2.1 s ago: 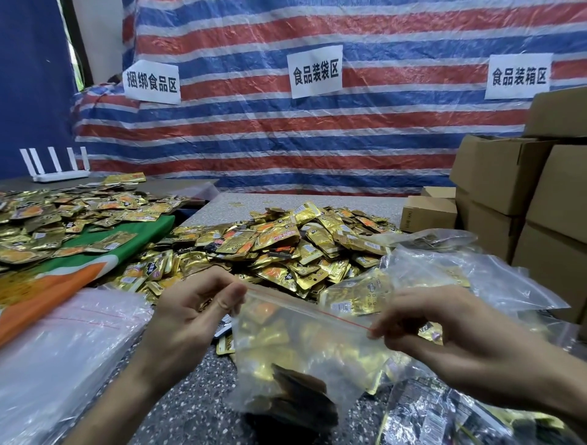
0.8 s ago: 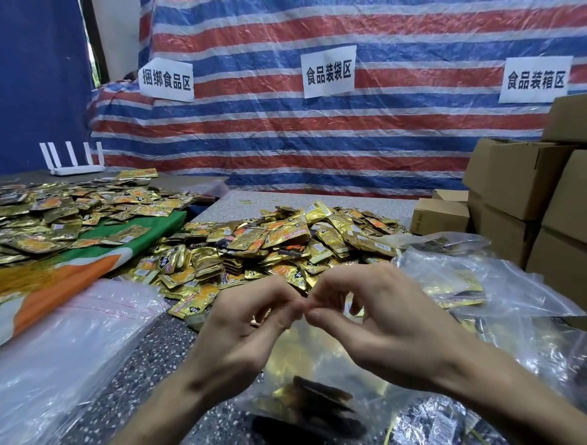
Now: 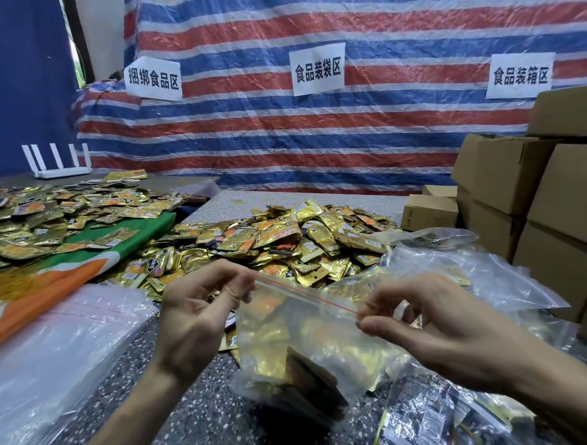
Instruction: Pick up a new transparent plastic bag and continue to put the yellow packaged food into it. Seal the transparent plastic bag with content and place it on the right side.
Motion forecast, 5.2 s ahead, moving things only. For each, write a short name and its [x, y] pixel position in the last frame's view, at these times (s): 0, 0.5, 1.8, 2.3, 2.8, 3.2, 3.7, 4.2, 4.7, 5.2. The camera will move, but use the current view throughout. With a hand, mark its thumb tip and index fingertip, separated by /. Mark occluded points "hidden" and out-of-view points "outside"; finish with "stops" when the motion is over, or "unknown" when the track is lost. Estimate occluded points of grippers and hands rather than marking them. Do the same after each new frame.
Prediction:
clear zip bag with snack packets: [307, 349] [299, 344] [375, 248] [435, 249] [433, 245] stops
clear zip bag with red strip: hidden hidden hidden hidden hidden [16, 388] [13, 387] [11, 389] [42, 350] [252, 352]
left hand: [252, 274]/[261, 281] [239, 267]/[250, 272] [365, 232]/[361, 207] [376, 252]/[388, 242] [306, 287]/[313, 277] [151, 319]/[125, 305] [88, 336]/[82, 352] [92, 348]/[93, 355] [109, 288]/[113, 282] [302, 364]/[307, 335]
right hand: [357, 323]/[363, 332] [386, 319]/[385, 333] [413, 239]/[409, 251] [447, 275]/[445, 264] [332, 299]/[329, 294] [287, 333]/[283, 331] [301, 338]/[296, 337] [308, 339]/[304, 342] [300, 332]/[297, 331] [303, 322]/[301, 346]

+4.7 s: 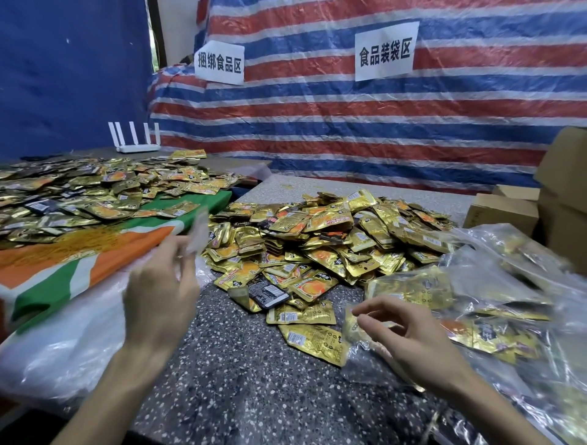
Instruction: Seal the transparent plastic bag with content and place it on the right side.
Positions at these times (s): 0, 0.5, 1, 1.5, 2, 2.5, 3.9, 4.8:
clear zip bag with red strip: [138, 294] [326, 325] [344, 344] [356, 341] [340, 305] [376, 243] [379, 234] [379, 230]
bundle of yellow snack packets: [329, 219] [329, 219] [329, 219] [329, 219] [329, 219] [329, 219] [362, 187] [366, 281]
left hand: [186, 251]/[188, 246] [361, 348]/[369, 321] [357, 328]/[350, 353] [351, 323]/[350, 351] [318, 267]/[338, 282] [319, 229]/[321, 227] [371, 186]/[366, 180] [354, 182]/[359, 174]
right hand: [356, 318]/[352, 317] [366, 308]/[361, 331] [349, 352]/[370, 377] [387, 342]/[390, 313] [398, 303]/[400, 307] [394, 252]/[399, 255] [387, 246]/[386, 248] [397, 235]/[398, 237]

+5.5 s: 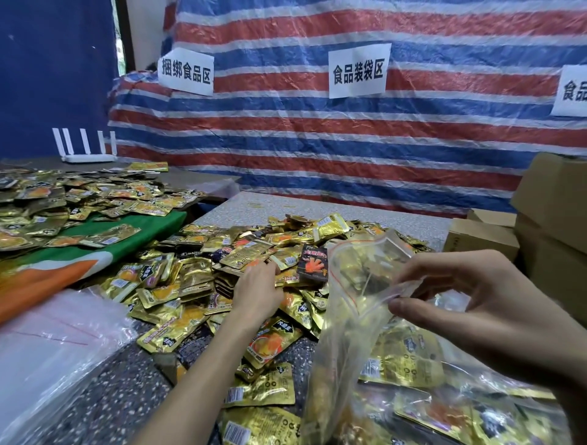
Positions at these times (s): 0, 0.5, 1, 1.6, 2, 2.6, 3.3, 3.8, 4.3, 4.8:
clear zip bag with red strip: [349, 335] [346, 332] [341, 330] [337, 340] [328, 351] [306, 337] [311, 334] [304, 356] [295, 360] [314, 368]
bundle of yellow snack packets: [328, 404] [330, 399] [325, 393] [327, 394] [326, 411] [287, 373] [298, 377] [311, 404] [312, 409] [333, 418]
bundle of yellow snack packets: [246, 257] [287, 261] [296, 208] [321, 237] [317, 350] [307, 338] [316, 358] [321, 364] [295, 356] [292, 387]
left hand: [277, 286]/[277, 272] [284, 259]/[279, 271] [294, 204]/[296, 204] [331, 254]/[318, 242] [368, 280]/[315, 307] [324, 251]/[331, 249] [313, 249]/[314, 258] [285, 271]/[293, 276] [259, 295]/[261, 296] [273, 322]/[263, 309]
right hand: [389, 309]/[388, 310] [380, 312]/[380, 314] [373, 314]/[374, 318] [371, 310]/[366, 314] [366, 313]/[362, 316] [366, 332]/[365, 320] [370, 341]/[374, 331] [355, 316]/[362, 322] [345, 322]/[352, 316] [389, 335]/[386, 327]

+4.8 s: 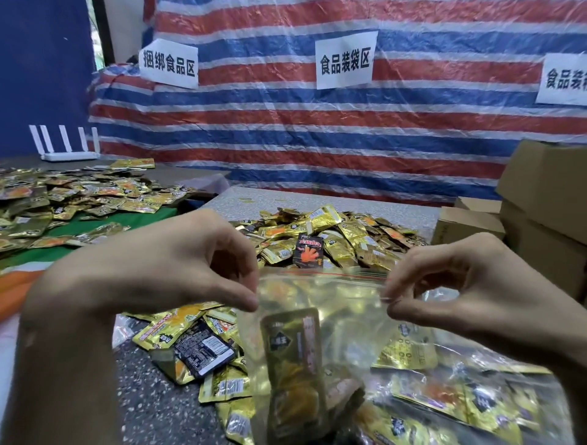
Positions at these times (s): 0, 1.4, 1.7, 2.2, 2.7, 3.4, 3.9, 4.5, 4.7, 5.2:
clear zip bag with red strip: [314, 353] [277, 366] [267, 375] [240, 392] [220, 387] [228, 393] [223, 382] [258, 369] [261, 367] [259, 359]
bundle of yellow snack packets: [293, 372] [257, 389] [262, 401] [252, 421] [234, 426] [239, 426] [236, 425] [260, 421] [260, 415] [255, 402]
left hand: [272, 310]/[262, 299] [236, 283]/[230, 287] [256, 286]/[243, 292] [243, 289]/[231, 296] [213, 289]/[224, 285] [260, 280]/[249, 296] [260, 261]/[248, 282] [265, 253]/[252, 270] [253, 251]/[245, 270] [242, 248]/[247, 265]
right hand: [386, 317]/[383, 310] [361, 315]/[347, 286] [263, 321]/[269, 267] [228, 289]/[238, 298] [228, 301]/[233, 303] [240, 283]/[245, 295] [257, 293]/[262, 300] [344, 351]/[348, 364] [356, 359]/[358, 371] [376, 364]/[352, 357]

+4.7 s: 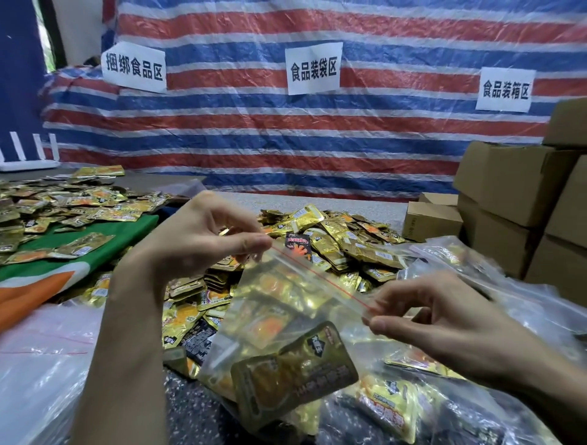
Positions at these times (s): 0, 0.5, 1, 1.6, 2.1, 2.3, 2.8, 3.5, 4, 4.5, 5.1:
clear zip bag with red strip: [289, 338] [283, 334] [275, 346] [283, 362] [269, 417] [272, 423] [272, 435] [269, 440] [268, 438] [265, 436] [277, 428]
bundle of yellow snack packets: [293, 374] [286, 368] [288, 361] [296, 369] outside outside outside outside outside outside outside
left hand: [273, 243]/[266, 260] [262, 241]/[264, 257] [345, 286]/[342, 272] [334, 311]/[326, 310] [308, 337]/[301, 336] [312, 340]/[302, 340] [314, 355]/[305, 358] [280, 362]/[264, 375] [191, 391]/[191, 385] [164, 400]/[169, 380] [254, 339]/[255, 348]
right hand: [364, 323]/[366, 332] [377, 329]/[360, 323] [347, 290]/[348, 262] [333, 315]/[334, 318] [308, 334]/[314, 342] [311, 342]/[317, 348] [311, 360]/[316, 363] [319, 363]/[326, 372] [334, 352]/[341, 357] [337, 351]/[345, 359] [261, 345]/[265, 339]

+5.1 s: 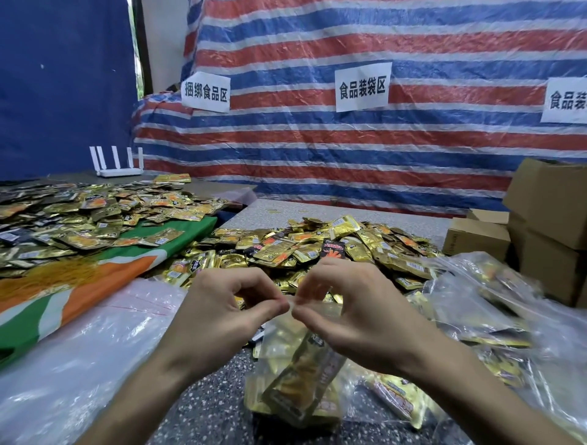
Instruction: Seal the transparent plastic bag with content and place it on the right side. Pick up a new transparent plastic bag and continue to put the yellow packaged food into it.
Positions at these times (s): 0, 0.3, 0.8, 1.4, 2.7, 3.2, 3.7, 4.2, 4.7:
clear zip bag with red strip: [298, 367] [302, 368] [308, 365] [322, 361] [403, 377] [393, 388] stops
bundle of yellow snack packets: [305, 378] [310, 378] [320, 381] [339, 383] [407, 400] [396, 416] stops
clear zip bag with red strip: hidden hidden hidden hidden hidden [75, 366] [64, 370] [91, 342] [288, 347]
left hand: [287, 304]/[287, 307] [294, 306]/[295, 308] [287, 303]/[281, 310] [269, 296]/[265, 296] [402, 305]/[403, 301] [233, 303]/[238, 294] [137, 328]/[130, 341] [165, 285]/[170, 282] [317, 386]/[331, 371]
right hand: [291, 307]/[294, 304] [293, 305]/[295, 305] [302, 310]/[308, 309] [357, 319]/[361, 323] [449, 316]/[454, 297] [322, 360]/[319, 340] [345, 360]/[338, 333] [329, 314]/[325, 317] [333, 346]/[336, 364]

